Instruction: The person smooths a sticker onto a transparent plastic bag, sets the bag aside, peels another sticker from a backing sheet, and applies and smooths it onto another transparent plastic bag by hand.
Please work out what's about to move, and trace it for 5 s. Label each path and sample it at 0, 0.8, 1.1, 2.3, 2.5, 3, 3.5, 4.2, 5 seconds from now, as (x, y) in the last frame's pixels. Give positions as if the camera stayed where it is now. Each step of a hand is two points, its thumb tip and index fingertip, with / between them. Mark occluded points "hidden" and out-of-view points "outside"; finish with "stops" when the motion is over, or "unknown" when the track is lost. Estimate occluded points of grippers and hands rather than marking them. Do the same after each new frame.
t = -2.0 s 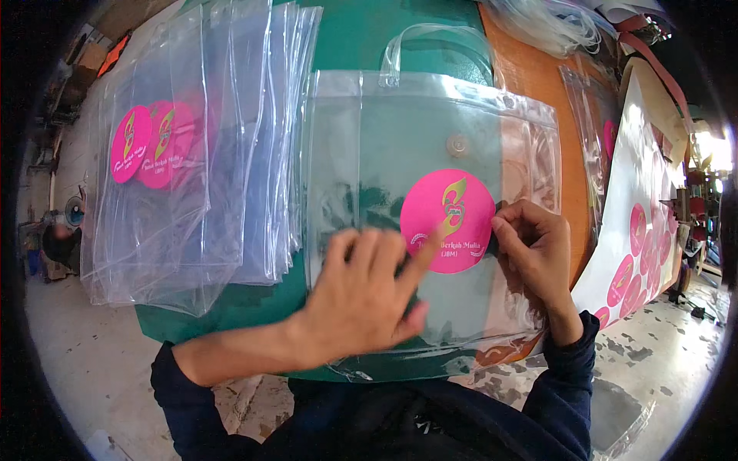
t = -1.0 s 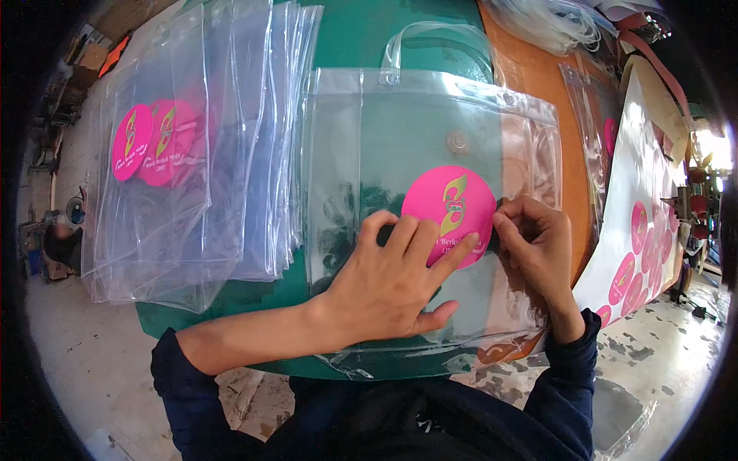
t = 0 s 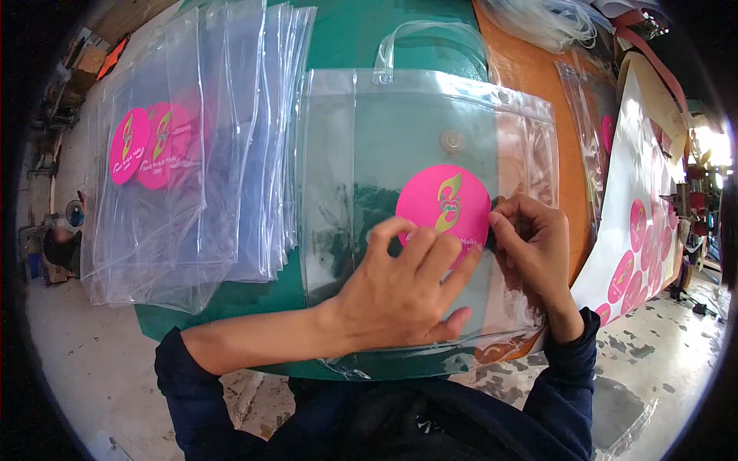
left hand: (461, 310)/(474, 257) (453, 249)/(481, 209) (454, 245)/(488, 202) (460, 243)/(492, 197) (461, 244)/(494, 196) (438, 278)/(476, 230) (434, 306)/(474, 258) (426, 330)/(459, 284) (394, 375)/(433, 317)

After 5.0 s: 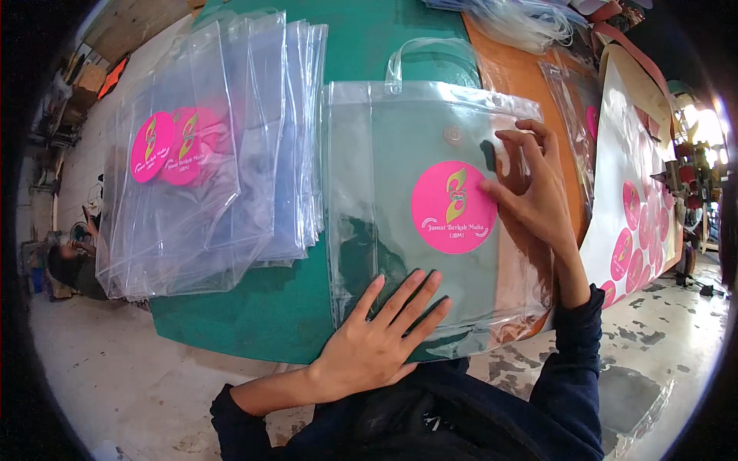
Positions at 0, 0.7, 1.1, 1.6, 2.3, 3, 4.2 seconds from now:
right hand: (490, 181)/(503, 134) (488, 201)/(496, 127) (481, 220)/(493, 131) (483, 218)/(497, 126) (479, 193)/(491, 129) (464, 200)/(468, 148) (457, 226)/(447, 208)

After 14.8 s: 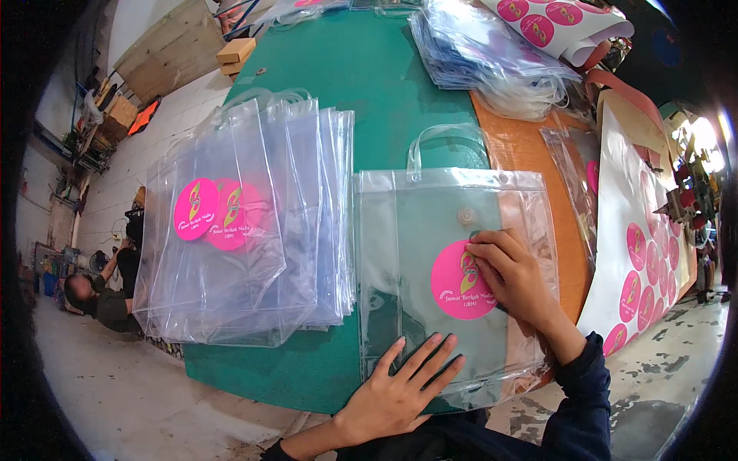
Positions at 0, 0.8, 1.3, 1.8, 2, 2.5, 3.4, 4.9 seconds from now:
right hand: (479, 259)/(473, 246) (477, 260)/(471, 249) (467, 286)/(451, 260) (470, 263)/(460, 240) (474, 261)/(464, 238) (476, 261)/(464, 239) (476, 264)/(464, 240) (482, 289)/(475, 283)

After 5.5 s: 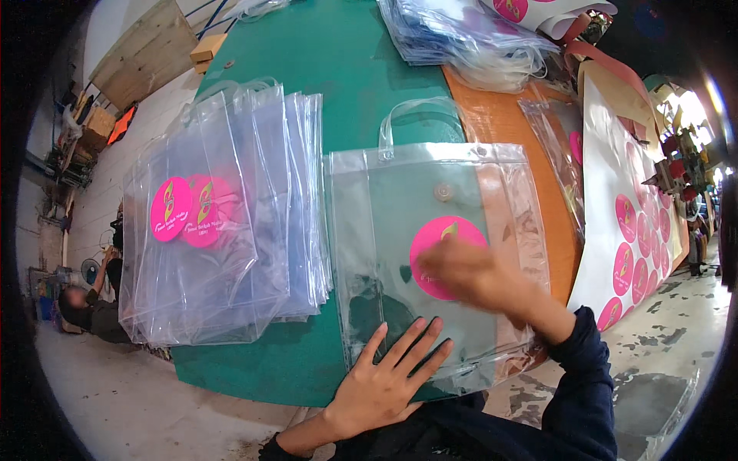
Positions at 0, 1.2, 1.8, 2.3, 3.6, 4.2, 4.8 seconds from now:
clear plastic bag with round pink sticker: (438, 258) (450, 251) (468, 233) (443, 208) (191, 223) stops
plain clear plastic bag: (469, 24) (469, 24) (469, 24) hidden (472, 23) (473, 48) (507, 71)
left hand: (422, 404)/(449, 345) (382, 356)/(344, 304) (394, 343)/(354, 294) (347, 320)/(339, 294) (372, 339)/(383, 327) (367, 344)/(381, 333) (368, 340)/(380, 333)
right hand: (447, 273)/(430, 257) (551, 155)/(557, 126) (585, 153)/(595, 131) (568, 152)/(563, 140) (509, 65)/(512, 58) (544, 79)/(552, 80) (609, 74)/(606, 56)

